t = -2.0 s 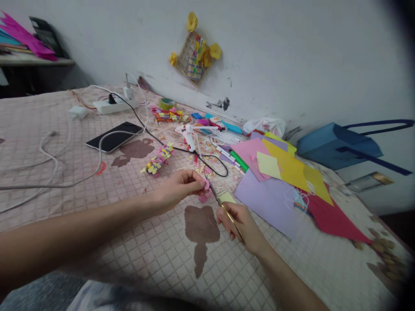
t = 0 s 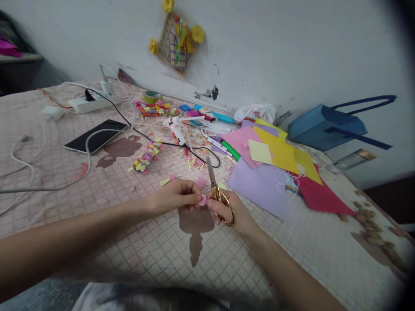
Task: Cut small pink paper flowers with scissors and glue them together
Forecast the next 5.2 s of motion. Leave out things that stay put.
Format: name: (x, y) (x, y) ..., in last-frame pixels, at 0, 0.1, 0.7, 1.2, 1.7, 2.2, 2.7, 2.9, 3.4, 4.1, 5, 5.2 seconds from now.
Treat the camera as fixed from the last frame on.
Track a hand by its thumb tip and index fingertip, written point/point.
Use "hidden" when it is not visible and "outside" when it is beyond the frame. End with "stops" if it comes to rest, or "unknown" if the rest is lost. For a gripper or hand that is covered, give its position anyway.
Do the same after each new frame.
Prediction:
gold-handled scissors: (216, 190) (216, 188) (216, 189) (216, 189) (216, 189) (214, 190) (209, 198) (209, 197) (209, 196) (209, 197) (218, 188) (216, 188)
small pink paper flower cutout: (202, 200) (202, 198) (204, 200) (202, 198) (202, 198) (198, 186) (194, 176) (193, 176) (194, 176) (193, 176) (198, 193) (201, 204)
left hand: (206, 198)/(201, 202) (205, 196)/(200, 200) (206, 198)/(202, 204) (205, 198)/(200, 203) (205, 197)/(201, 200) (201, 186)/(197, 191) (195, 174)/(194, 179) (195, 174)/(193, 179) (196, 173)/(193, 179) (196, 174)/(193, 179) (203, 192)/(199, 196) (205, 202)/(202, 207)
right hand: (206, 202)/(208, 207) (207, 200)/(209, 207) (206, 200)/(208, 206) (207, 199)/(208, 206) (205, 200)/(207, 207) (210, 192)/(205, 209) (205, 199)/(206, 216) (205, 200)/(206, 215) (205, 199)/(208, 216) (205, 199)/(209, 216) (207, 196)/(210, 203) (204, 201)/(205, 203)

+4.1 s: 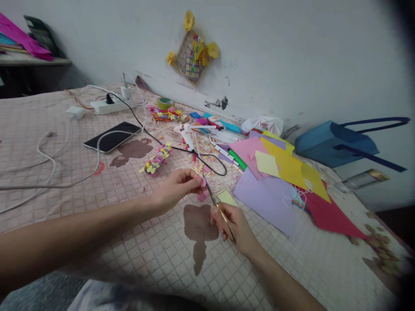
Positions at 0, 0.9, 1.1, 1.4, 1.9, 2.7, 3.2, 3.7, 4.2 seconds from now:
gold-handled scissors: (217, 205) (226, 196) (224, 196) (223, 197) (225, 197) (225, 197) (226, 195) (218, 203) (217, 204)
small pink paper flower cutout: (203, 182) (206, 200) (208, 211) (208, 212) (210, 209) (210, 207) (211, 200) (205, 179) (204, 180)
left hand: (205, 180)/(203, 185) (211, 199)/(207, 202) (212, 209)/(209, 215) (213, 207)/(209, 214) (213, 211)/(207, 214) (213, 209)/(207, 212) (212, 201)/(208, 206) (207, 182)/(203, 187) (206, 182)/(202, 186)
right hand: (213, 206)/(215, 224) (214, 204)/(216, 211) (212, 208)/(212, 210) (212, 208)/(213, 212) (214, 206)/(214, 211) (213, 207)/(213, 212) (218, 201)/(215, 211) (214, 206)/(212, 221) (213, 206)/(214, 222)

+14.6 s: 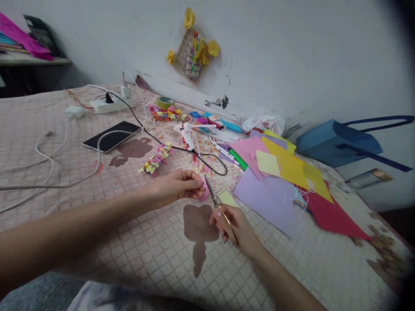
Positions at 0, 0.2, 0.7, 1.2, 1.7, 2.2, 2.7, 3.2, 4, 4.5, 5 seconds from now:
right hand: (214, 209)/(212, 224) (214, 210)/(213, 225) (214, 209)/(215, 226) (214, 210)/(217, 226) (214, 211)/(218, 226) (215, 210)/(219, 227) (215, 210)/(220, 226) (216, 210)/(221, 227) stops

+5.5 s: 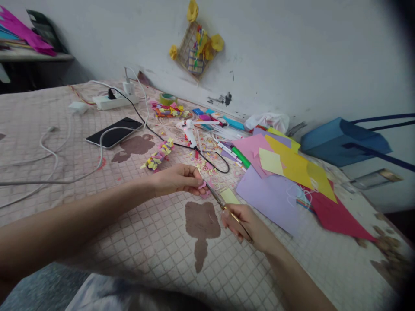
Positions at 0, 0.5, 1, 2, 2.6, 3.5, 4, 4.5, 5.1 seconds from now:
gold-handled scissors: (224, 206) (225, 207) (224, 207) (226, 208) (226, 210) (229, 192) stops
small pink paper flower cutout: (203, 184) (203, 185) (202, 185) (202, 187) (202, 189) (209, 196) (212, 202) stops
left hand: (206, 184)/(201, 184) (206, 184)/(201, 184) (207, 184)/(201, 184) (207, 187)/(201, 187) (207, 189)/(200, 188) (211, 194)/(207, 197) (215, 199)/(211, 204) (215, 200)/(209, 203) (215, 203)/(211, 204)
right hand: (221, 211)/(226, 228) (220, 213)/(226, 229) (220, 212)/(227, 228) (223, 213)/(231, 230) (221, 217)/(239, 229) (218, 200)/(216, 206) stops

